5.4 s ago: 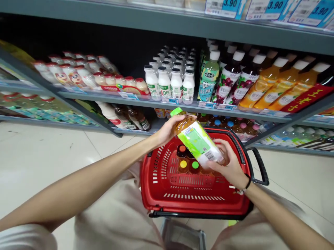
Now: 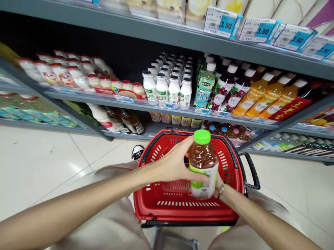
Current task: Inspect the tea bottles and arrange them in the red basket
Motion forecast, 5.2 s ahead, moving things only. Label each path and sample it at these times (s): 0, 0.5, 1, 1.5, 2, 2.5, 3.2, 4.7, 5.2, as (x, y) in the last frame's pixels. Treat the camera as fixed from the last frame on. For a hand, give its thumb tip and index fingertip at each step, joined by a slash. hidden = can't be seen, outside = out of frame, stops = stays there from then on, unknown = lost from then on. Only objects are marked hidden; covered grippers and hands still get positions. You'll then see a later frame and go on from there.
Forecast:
green-capped tea bottle: (202, 165) (215, 194) (205, 163) (199, 161) (197, 164) (197, 156) (200, 152) (200, 147) (196, 150)
left hand: (209, 185)/(207, 146) (224, 220)/(222, 171) (211, 177)/(210, 144) (190, 182)/(211, 144) (186, 188)/(213, 151) (193, 161)/(202, 136) (193, 124)/(197, 129) (191, 122)/(192, 130) (191, 135)/(179, 141)

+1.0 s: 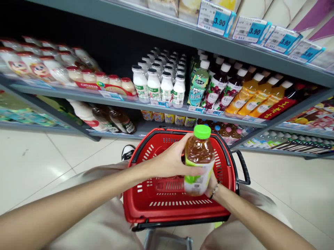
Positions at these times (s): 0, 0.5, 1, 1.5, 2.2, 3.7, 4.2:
green-capped tea bottle: (199, 161) (192, 160) (191, 163) (191, 155) (193, 150) (194, 146) (189, 149)
left hand: (204, 176)/(203, 143) (183, 181)/(204, 142) (178, 188)/(206, 150) (186, 160)/(196, 135) (186, 123)/(191, 128) (184, 120)/(185, 128) (185, 134)/(172, 139)

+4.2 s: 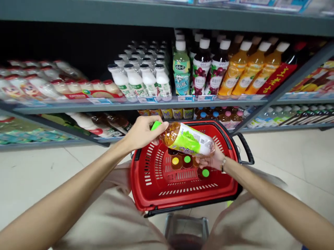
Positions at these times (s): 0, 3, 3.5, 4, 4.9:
green-capped tea bottle: (185, 139) (190, 176) stops
blue-capped jasmine tea bottle: hidden hidden (135, 124) (139, 140) (189, 156)
right hand: (207, 137)/(194, 156) (203, 177)/(200, 172) (200, 167)/(201, 165) (191, 138)/(183, 146) (190, 142)/(176, 154)

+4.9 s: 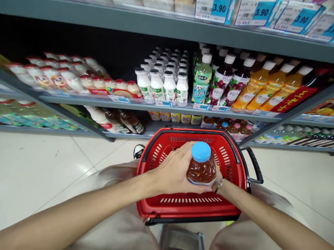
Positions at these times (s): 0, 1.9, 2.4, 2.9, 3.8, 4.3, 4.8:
blue-capped jasmine tea bottle: (201, 167) (210, 198) (209, 197) (198, 161) (198, 155) (204, 166) (191, 158)
left hand: (210, 193)/(207, 149) (220, 219)/(216, 178) (211, 219)/(215, 177) (200, 181)/(205, 148) (189, 177)/(208, 141) (193, 171)/(219, 163) (192, 169)/(194, 153)

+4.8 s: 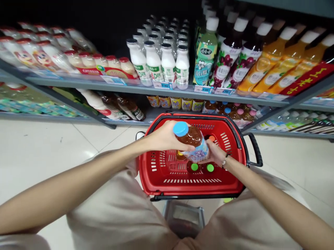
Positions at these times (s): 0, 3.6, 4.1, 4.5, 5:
blue-capped jasmine tea bottle: (192, 142) (180, 168) stops
blue-capped jasmine tea bottle: hidden (193, 110) (171, 106) (139, 116) (135, 164)
left hand: (194, 151)/(195, 137) (195, 108)/(193, 110) (160, 102)/(160, 102) (120, 114)/(122, 114) (28, 168)/(16, 185)
right hand: (204, 142)/(196, 149) (196, 165)/(196, 158) unknown

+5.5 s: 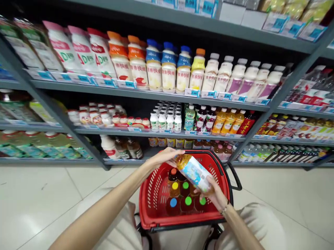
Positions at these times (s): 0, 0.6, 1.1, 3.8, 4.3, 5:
blue-capped jasmine tea bottle: (193, 172) (184, 155) (187, 165) (198, 165) (196, 169) (188, 168)
left hand: (187, 155)/(182, 159) (182, 150)/(179, 142) (190, 158)/(187, 149) (192, 174)/(195, 156) (191, 161)/(190, 153) (189, 161)/(184, 156)
right hand: (206, 176)/(201, 175) (189, 164)/(193, 162) (186, 173)/(188, 168) unknown

